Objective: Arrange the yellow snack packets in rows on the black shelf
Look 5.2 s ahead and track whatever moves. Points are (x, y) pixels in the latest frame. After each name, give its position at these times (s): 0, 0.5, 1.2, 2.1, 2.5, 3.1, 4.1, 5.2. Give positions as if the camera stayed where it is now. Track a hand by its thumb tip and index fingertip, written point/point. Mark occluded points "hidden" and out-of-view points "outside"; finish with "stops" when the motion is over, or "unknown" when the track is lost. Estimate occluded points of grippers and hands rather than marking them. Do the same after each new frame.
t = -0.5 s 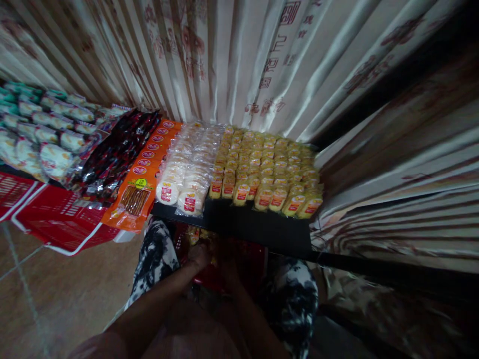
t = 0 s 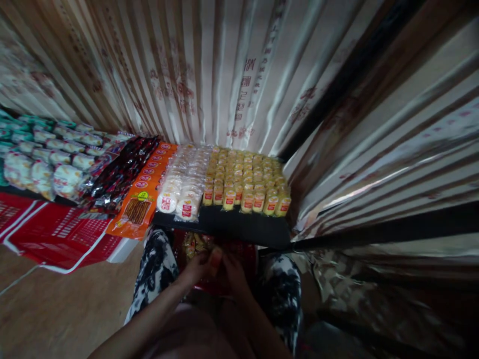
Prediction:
yellow snack packet: (216, 258) (232, 240) (241, 205) (240, 200) stops
left hand: (212, 264)/(216, 262) (224, 253)/(227, 240) (230, 217)/(235, 208) (236, 213)/(237, 204) (236, 215)/(240, 204) (225, 212)/(226, 201) (225, 212)/(227, 197) unknown
right hand: (223, 252)/(217, 253) (233, 251)/(233, 239) (243, 211)/(245, 209) (245, 210)/(244, 209) (249, 213)/(244, 208) (250, 217)/(246, 210) (246, 217)/(244, 206) (222, 261)/(220, 263)

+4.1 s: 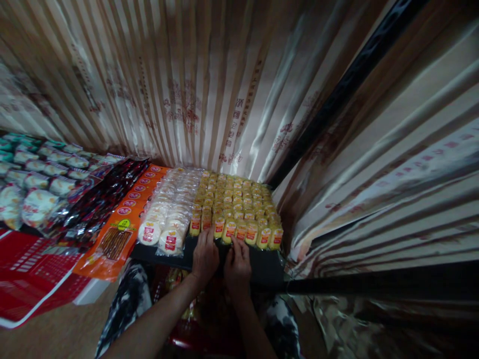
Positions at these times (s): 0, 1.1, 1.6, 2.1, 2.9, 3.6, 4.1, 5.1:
yellow snack packet: hidden hidden hidden hidden (216, 308) (205, 299) (227, 281) (216, 245)
right hand: (233, 251)/(232, 237) (208, 302)/(206, 306) unknown

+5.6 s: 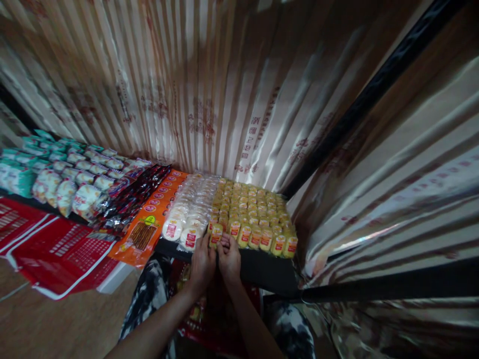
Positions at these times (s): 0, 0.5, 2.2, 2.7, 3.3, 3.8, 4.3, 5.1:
yellow snack packet: hidden hidden hidden hidden (207, 292) (206, 287) (209, 290) (215, 281)
left hand: (210, 247)/(211, 235) (206, 252)/(210, 238) (190, 279)/(189, 279) unknown

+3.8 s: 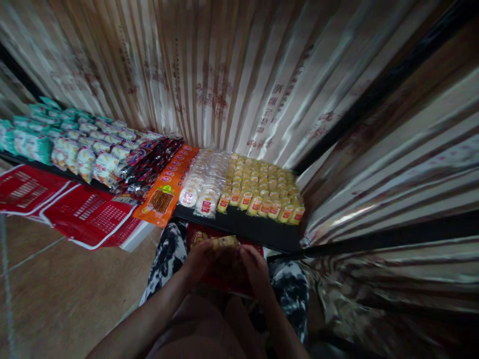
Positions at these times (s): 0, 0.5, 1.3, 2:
yellow snack packet: (225, 242) (227, 245) (231, 238) (239, 212)
left hand: (213, 244)/(216, 240) (218, 245)/(224, 244) (228, 237)/(229, 235) (234, 218)/(234, 211)
right hand: (241, 250)/(237, 250) (241, 241)/(235, 238) (246, 239)/(243, 239) (240, 216)/(246, 209)

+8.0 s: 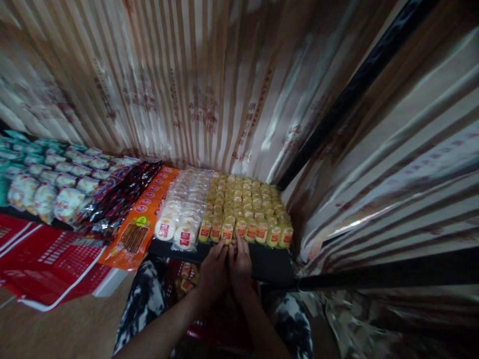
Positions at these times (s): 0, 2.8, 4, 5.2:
yellow snack packet: hidden (205, 298) (231, 265) (215, 241)
right hand: (234, 246)/(234, 234) (210, 302)/(211, 299) (230, 276)/(230, 267) (220, 252)/(220, 241)

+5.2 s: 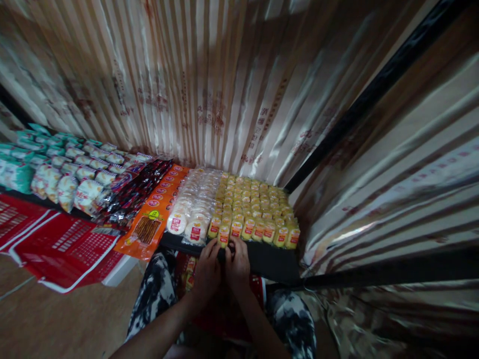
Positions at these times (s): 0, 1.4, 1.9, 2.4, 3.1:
yellow snack packet: hidden hidden hidden (215, 290) (225, 290)
left hand: (213, 260)/(221, 245) (216, 288)/(217, 287) (210, 293)/(213, 290) (207, 281)/(210, 274) (213, 286)/(217, 280)

